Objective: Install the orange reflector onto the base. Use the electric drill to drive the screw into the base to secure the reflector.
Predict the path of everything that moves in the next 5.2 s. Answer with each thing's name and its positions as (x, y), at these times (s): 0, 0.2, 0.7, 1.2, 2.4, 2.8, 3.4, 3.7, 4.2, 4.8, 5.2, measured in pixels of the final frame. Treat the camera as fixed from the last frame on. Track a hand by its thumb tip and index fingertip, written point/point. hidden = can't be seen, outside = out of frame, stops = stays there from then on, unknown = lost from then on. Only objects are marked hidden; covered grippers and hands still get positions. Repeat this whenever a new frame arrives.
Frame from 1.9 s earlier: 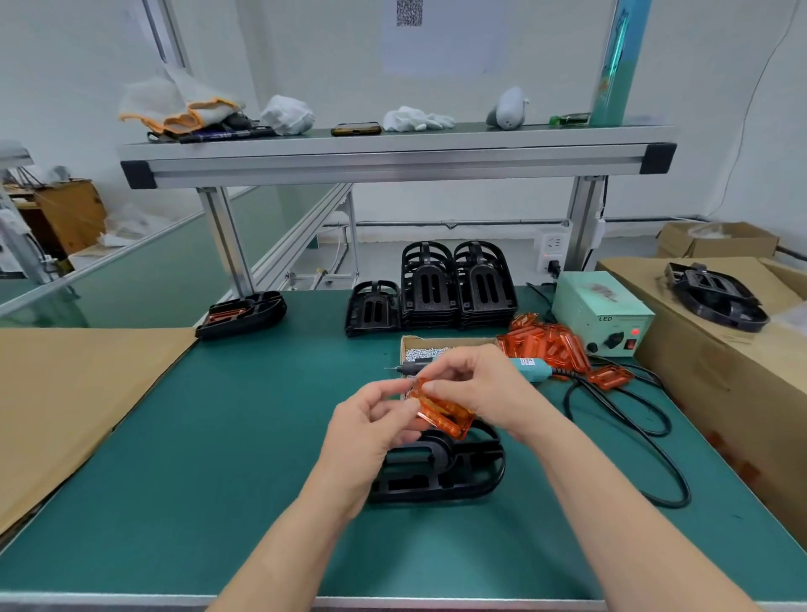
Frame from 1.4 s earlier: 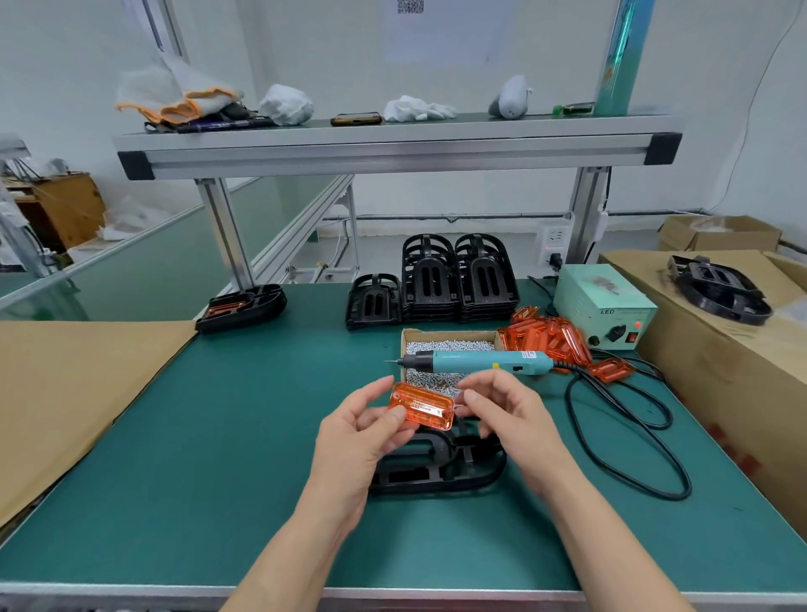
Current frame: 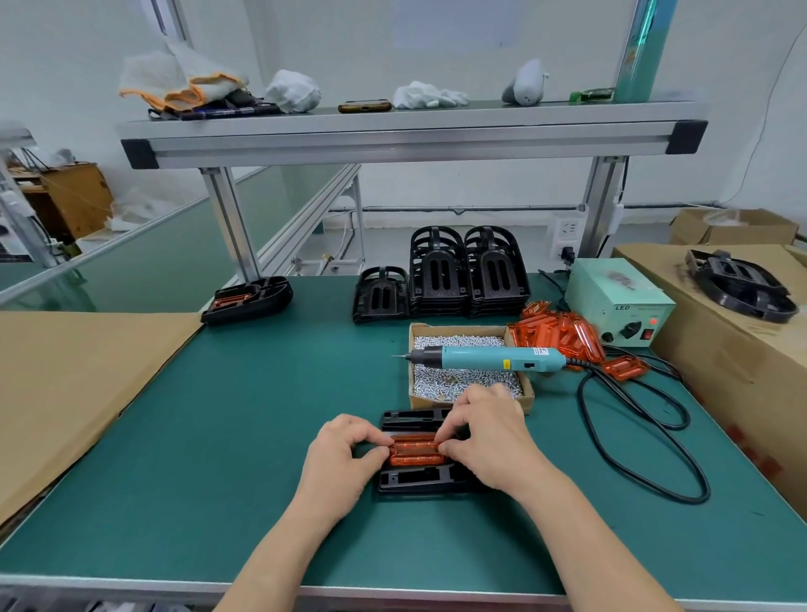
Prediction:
black plastic pedal base: (435, 474) (438, 475) (445, 455) (457, 465) (470, 470) (470, 470) (470, 470) (470, 470) (474, 474) stops
orange reflector: (415, 449) (416, 452) (421, 450) (430, 458) (443, 462) (443, 462) (443, 462) (443, 462) (445, 464) (438, 463) (439, 468)
teal electric screwdriver: (485, 358) (485, 358) (490, 353) (518, 335) (559, 343) (566, 338) (562, 342) (568, 344) (573, 349) (573, 351) (560, 350)
small silver screw: hidden hidden hidden hidden hidden (450, 404) (450, 411) (451, 418) (444, 441) (471, 459) hidden
left hand: (386, 448)/(395, 445) (387, 450)/(396, 448) (394, 454)/(399, 454) (407, 456)/(411, 456) (432, 368)/(439, 371) (445, 406)/(442, 395) (450, 422)/(444, 411) (451, 424)/(448, 421) (451, 448)/(449, 395) (466, 498)/(433, 423) (471, 504)/(437, 430)
right hand: (429, 436)/(429, 436) (430, 433)/(431, 436) (476, 341)/(474, 359) (496, 316)/(502, 329) (539, 315)/(541, 324) (548, 306)/(550, 317) (542, 307)/(550, 320) (543, 307)/(553, 322) (537, 314)/(545, 329) (519, 327)/(527, 342) (506, 332)/(511, 346)

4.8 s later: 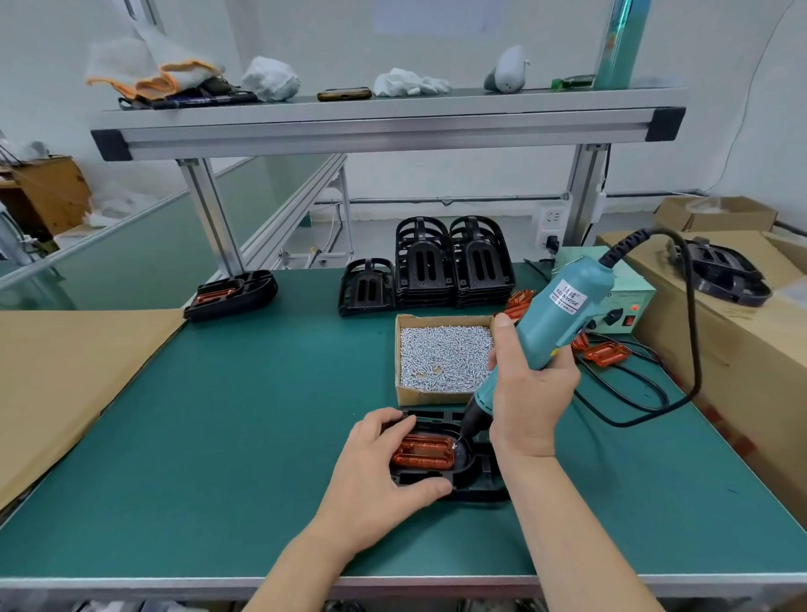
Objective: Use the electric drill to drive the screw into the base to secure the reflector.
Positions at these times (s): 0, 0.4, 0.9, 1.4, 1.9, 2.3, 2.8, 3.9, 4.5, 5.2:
teal electric screwdriver: (540, 334) (529, 336) (512, 329) (520, 329) (564, 365) (557, 363) (550, 364) (549, 362) (558, 358) (538, 353)
left hand: (451, 484)/(419, 412) (457, 490)/(423, 419) (458, 488)/(425, 418) (458, 489)/(423, 420) (462, 486)/(422, 416) (445, 454)/(418, 416) (422, 358)/(428, 349) (419, 391)/(425, 386) (410, 438)/(414, 430) (427, 438)/(427, 428)
right hand: (500, 315)/(509, 329) (488, 320)/(493, 334) (471, 325)/(480, 340) (473, 318)/(479, 334) (582, 323)/(559, 340) (547, 335)/(549, 338) (541, 335)/(543, 338) (539, 335)/(543, 336) (550, 321)/(552, 327) (522, 312)/(526, 324)

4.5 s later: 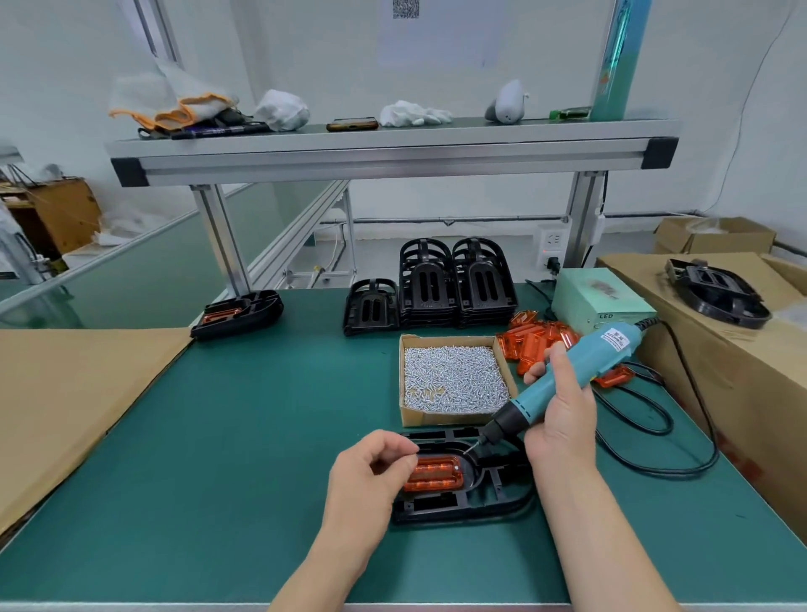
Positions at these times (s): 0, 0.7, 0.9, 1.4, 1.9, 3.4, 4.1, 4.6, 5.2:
black plastic pedal base: (464, 478) (464, 478) (464, 478) (464, 478) (451, 491) (449, 485) (456, 478) (458, 476) (461, 472)
teal electric screwdriver: (561, 379) (542, 375) (542, 374) (528, 377) (500, 352) (440, 346) (503, 350) (482, 374) (486, 374)
left hand: (415, 459)/(420, 451) (432, 460)/(432, 449) (433, 461)/(432, 452) (413, 463)/(423, 410) (438, 529)/(381, 406) (431, 512)/(386, 417) (430, 520)/(400, 477) (429, 522)/(401, 473) (424, 512)/(403, 474)
right hand: (553, 342)/(555, 348) (525, 334)/(529, 346) (524, 336)/(530, 348) (505, 343)/(510, 359) (469, 326)/(480, 343) (398, 349)/(413, 367) (509, 323)/(502, 334) (472, 365)/(473, 365) (500, 398)/(498, 386)

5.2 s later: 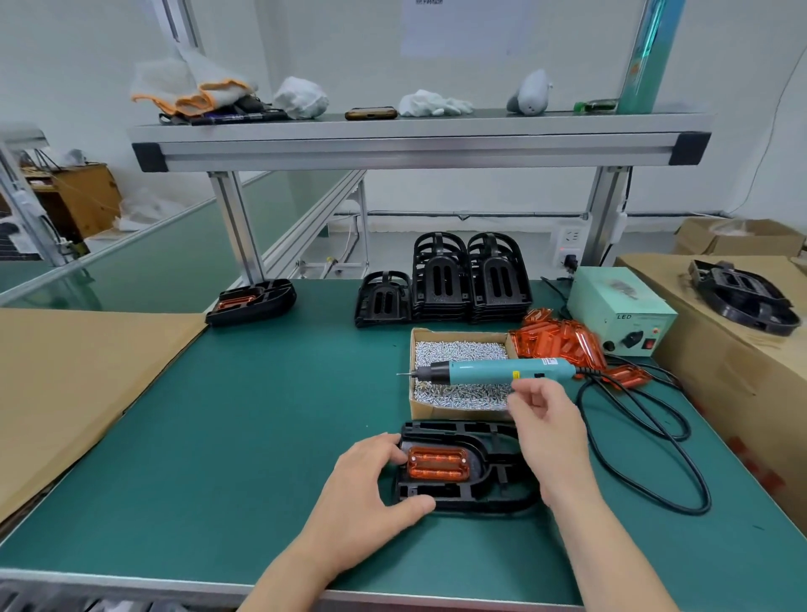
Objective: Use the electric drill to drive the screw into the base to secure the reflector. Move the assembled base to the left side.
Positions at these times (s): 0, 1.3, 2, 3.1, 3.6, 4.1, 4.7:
black plastic pedal base: (469, 468) (384, 402) (278, 346) hidden hidden (246, 324) (241, 325)
orange reflector: (438, 464) (356, 396) (250, 349) hidden hidden (224, 322) (223, 324)
left hand: (430, 506)/(410, 468) (360, 428)/(364, 448) (265, 372)/(273, 372) unknown
right hand: (511, 396)/(509, 384) (433, 378)/(426, 370) (352, 397)/(346, 401) (337, 402)/(327, 404) (338, 401)/(331, 405) stops

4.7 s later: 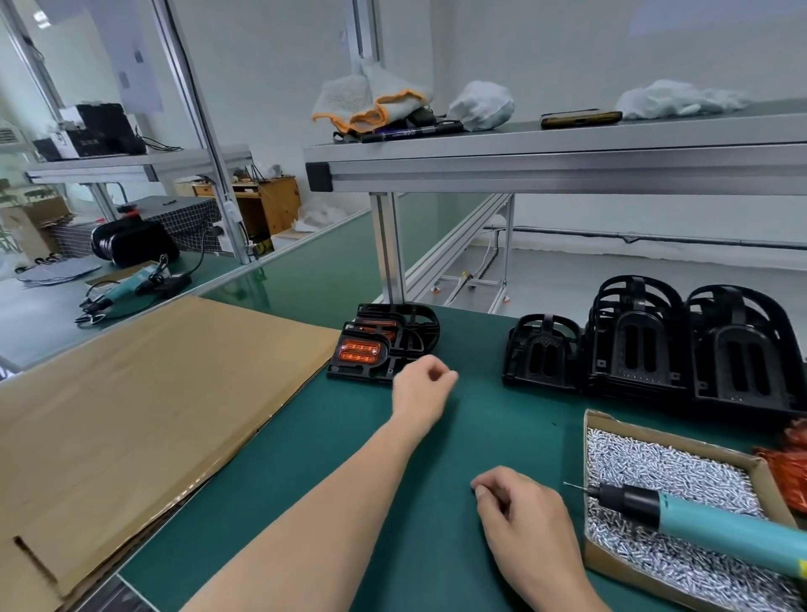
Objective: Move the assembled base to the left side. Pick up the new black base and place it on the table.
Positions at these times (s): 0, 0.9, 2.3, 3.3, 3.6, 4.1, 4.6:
teal electric screwdriver: (716, 529) (716, 529) (716, 529) (716, 529) (716, 529) (740, 523) (749, 531)
black plastic pedal base: (543, 351) (533, 353) (561, 553) outside outside outside outside
left hand: (451, 373)/(450, 379) (507, 381)/(496, 381) (450, 554)/(477, 577) outside outside outside (527, 610)/outside
right hand: (477, 489)/(471, 493) (480, 485)/(471, 487) (715, 597)/(675, 580) outside outside/(791, 574) (734, 518)/(737, 511) outside

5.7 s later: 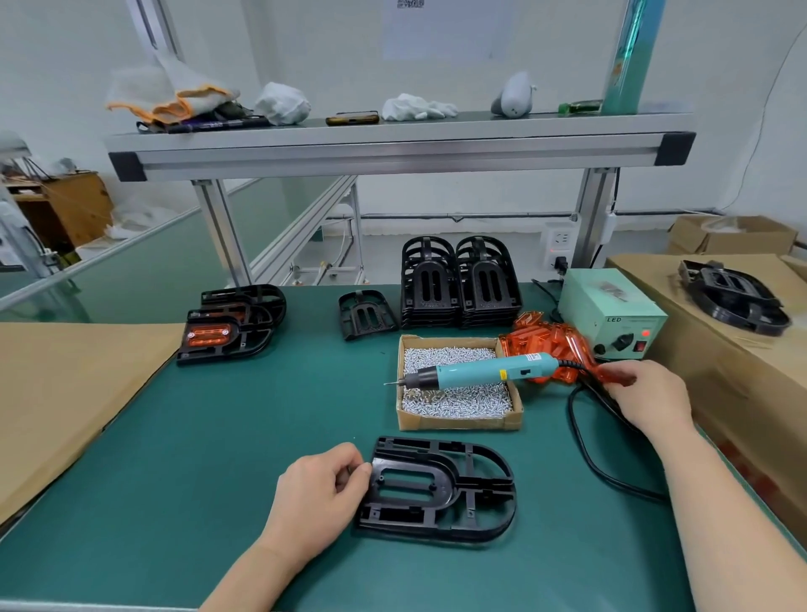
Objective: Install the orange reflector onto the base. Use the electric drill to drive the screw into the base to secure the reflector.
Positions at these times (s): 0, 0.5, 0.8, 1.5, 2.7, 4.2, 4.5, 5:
black plastic pedal base: (436, 488) (439, 488) (415, 494) (411, 501) (423, 496) (426, 508) (434, 494) (431, 483)
orange reflector: (614, 375) (548, 341) (406, 414) (385, 446) (412, 462) (405, 485) stops
left hand: (363, 464)/(351, 479) (365, 462)/(351, 479) (379, 467)/(363, 432) (379, 472)/(374, 433) (354, 480)/(378, 445) (403, 505)/(394, 434) (411, 516)/(394, 435) (417, 517)/(391, 442)
right hand: (608, 382)/(595, 368) (554, 355)/(545, 332) (432, 417)/(411, 406) (424, 444)/(409, 402) (437, 459)/(433, 457) (424, 461)/(420, 465) (431, 436)/(434, 425) (463, 365)/(470, 378)

